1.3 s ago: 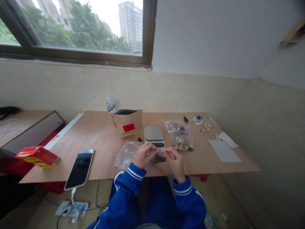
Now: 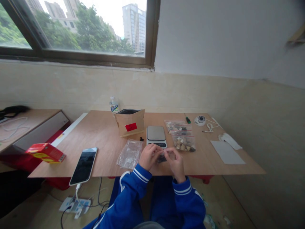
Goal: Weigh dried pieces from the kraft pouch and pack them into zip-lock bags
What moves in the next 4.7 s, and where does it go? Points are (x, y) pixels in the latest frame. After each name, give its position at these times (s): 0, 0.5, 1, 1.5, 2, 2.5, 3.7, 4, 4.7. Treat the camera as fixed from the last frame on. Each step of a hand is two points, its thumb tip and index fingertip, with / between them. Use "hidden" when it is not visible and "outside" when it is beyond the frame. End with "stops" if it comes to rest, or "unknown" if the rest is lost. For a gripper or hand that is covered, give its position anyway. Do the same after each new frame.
filled clear zip-lock bag: (161, 156) (160, 158) (161, 158) (160, 158) (158, 157) (157, 157) (173, 157) (178, 153) (186, 148)
small dark dried piece: (142, 139) (142, 139) (142, 139) (142, 139) (142, 139) (142, 139) (142, 139) (141, 139) (154, 132)
left hand: (161, 151)/(161, 152) (161, 153)/(162, 151) (159, 153)/(159, 154) (158, 153)/(158, 154) (155, 152)/(157, 154) (153, 151)/(156, 153) (154, 147)/(155, 145) (142, 141)/(139, 137) (152, 131)/(152, 130)
right hand: (165, 152)/(164, 152) (166, 152)/(165, 153) (166, 152)/(165, 151) (166, 152)/(166, 152) (164, 152)/(163, 152) (161, 153)/(160, 154) (186, 145)/(184, 145) unknown

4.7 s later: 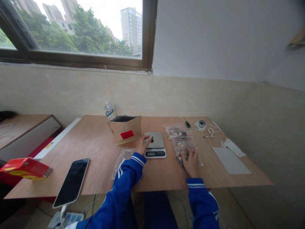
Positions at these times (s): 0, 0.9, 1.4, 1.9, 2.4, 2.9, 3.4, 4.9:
kraft pouch with red label: (126, 130) (130, 138) (130, 143) (130, 142) (131, 140) (130, 139) (130, 139) (129, 142)
left hand: (150, 139)/(150, 137) (125, 138)/(126, 137) (133, 153)/(134, 149) (132, 151)/(133, 146) (128, 138)/(129, 137) (124, 138)/(125, 137) (124, 139)/(125, 138) (133, 150)/(133, 147)
right hand: (182, 152)/(187, 148) (126, 165)/(126, 149) unknown

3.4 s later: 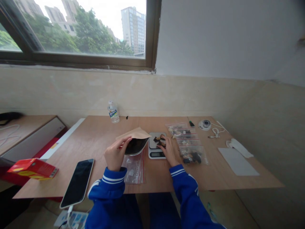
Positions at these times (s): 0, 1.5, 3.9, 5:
left hand: (130, 140)/(130, 138) (138, 150)/(138, 148) (136, 151)/(136, 149) (132, 143)/(133, 142)

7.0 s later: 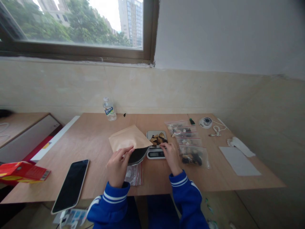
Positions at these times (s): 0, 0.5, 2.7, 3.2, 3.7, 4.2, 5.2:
kraft pouch with red label: (130, 142) (130, 141) (130, 142) (130, 142) (129, 141) (122, 130) (122, 130)
brown dried slice: hidden hidden hidden (135, 158) (158, 138) hidden hidden
left hand: (132, 151)/(133, 148) (133, 151)/(133, 148) (135, 154)/(136, 151) (132, 149)/(133, 147) (129, 149)/(129, 146) (111, 116)/(110, 114) (140, 164)/(139, 169)
right hand: (163, 145)/(160, 146) (168, 150)/(164, 147) (127, 152)/(121, 150) (134, 158)/(132, 158) (159, 136)/(156, 135) (159, 130)/(158, 132) (145, 172)/(143, 169)

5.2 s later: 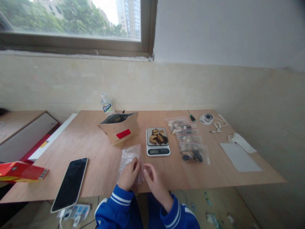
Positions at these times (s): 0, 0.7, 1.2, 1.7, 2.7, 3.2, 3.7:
clear zip-lock bag: (131, 162) (147, 165) (141, 160) (142, 161) stops
bunch of dark dried slices: hidden (161, 141) (161, 140) (162, 140) (142, 155) stops
bunch of tan dried slices: hidden (152, 139) (152, 139) (152, 139) (152, 138) (154, 139) (147, 152)
left hand: (140, 162)/(139, 167) (137, 159)/(137, 168) (137, 158)/(137, 167) (139, 154)/(139, 163) (136, 158)/(140, 165) stops
right hand: (145, 170)/(142, 166) (159, 158)/(159, 162) (160, 141)/(162, 135) (161, 140)/(161, 137) (150, 140)/(149, 134) (156, 140)/(151, 139) (144, 146)/(141, 143)

